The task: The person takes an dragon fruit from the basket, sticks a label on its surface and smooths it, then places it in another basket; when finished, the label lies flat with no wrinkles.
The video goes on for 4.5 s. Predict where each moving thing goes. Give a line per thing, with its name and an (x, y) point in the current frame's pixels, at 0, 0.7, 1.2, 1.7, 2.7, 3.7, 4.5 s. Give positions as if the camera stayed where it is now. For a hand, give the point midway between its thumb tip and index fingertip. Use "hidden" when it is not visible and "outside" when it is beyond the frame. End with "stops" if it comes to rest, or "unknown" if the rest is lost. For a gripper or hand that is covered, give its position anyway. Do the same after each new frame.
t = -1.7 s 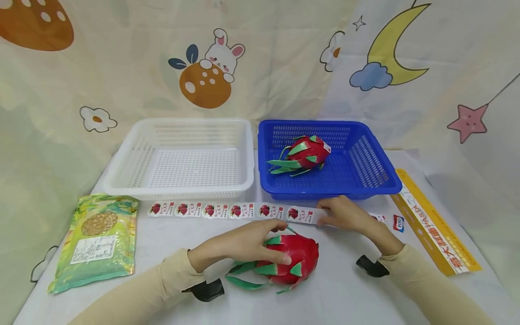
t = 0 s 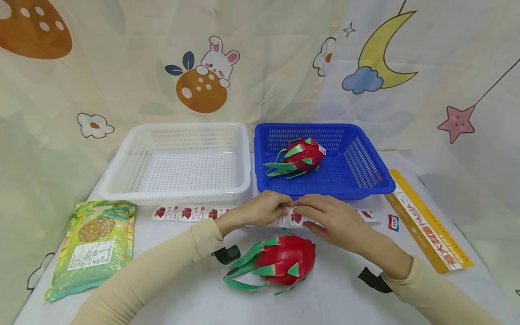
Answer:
white and red sticker label: (301, 218) (311, 222) (318, 224) (326, 225) (322, 240) (309, 248) (305, 254)
left hand: (293, 213) (294, 212) (287, 213) (285, 211) (295, 254) (294, 259) (293, 260)
right hand: (303, 220) (302, 225) (323, 222) (335, 222) (330, 235) (309, 245) (298, 257)

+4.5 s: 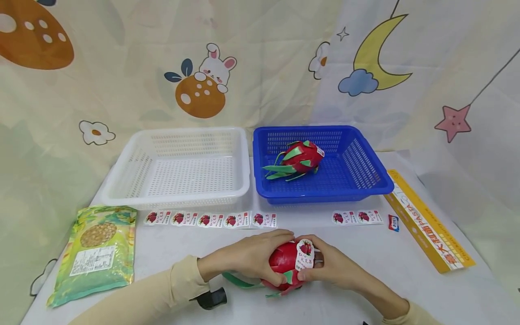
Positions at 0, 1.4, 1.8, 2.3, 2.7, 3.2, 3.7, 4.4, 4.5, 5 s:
white and red sticker label: (305, 255) (303, 262) (303, 264) (303, 265) (303, 265) (302, 266) (301, 268) (302, 268) (302, 267) (302, 263)
right hand: (298, 259) (300, 249) (300, 243) (293, 249) (295, 245) (296, 250) (307, 242) (397, 165) (392, 167) (379, 177)

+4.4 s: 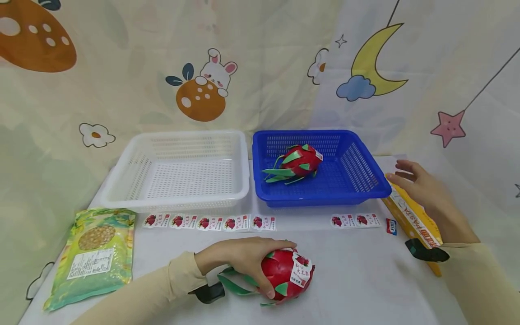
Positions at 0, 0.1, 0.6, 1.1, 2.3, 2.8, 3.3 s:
red dragon fruit with green leaves: (283, 274) (282, 273) (283, 271) (321, 219) (327, 178) (328, 178) hidden
white and red sticker label: (301, 271) (301, 270) (302, 266) (345, 214) (348, 171) (350, 172) hidden
left hand: (288, 272) (287, 272) (289, 269) (328, 216) (331, 168) (336, 173) unknown
right hand: (395, 169) (390, 171) (376, 181) stops

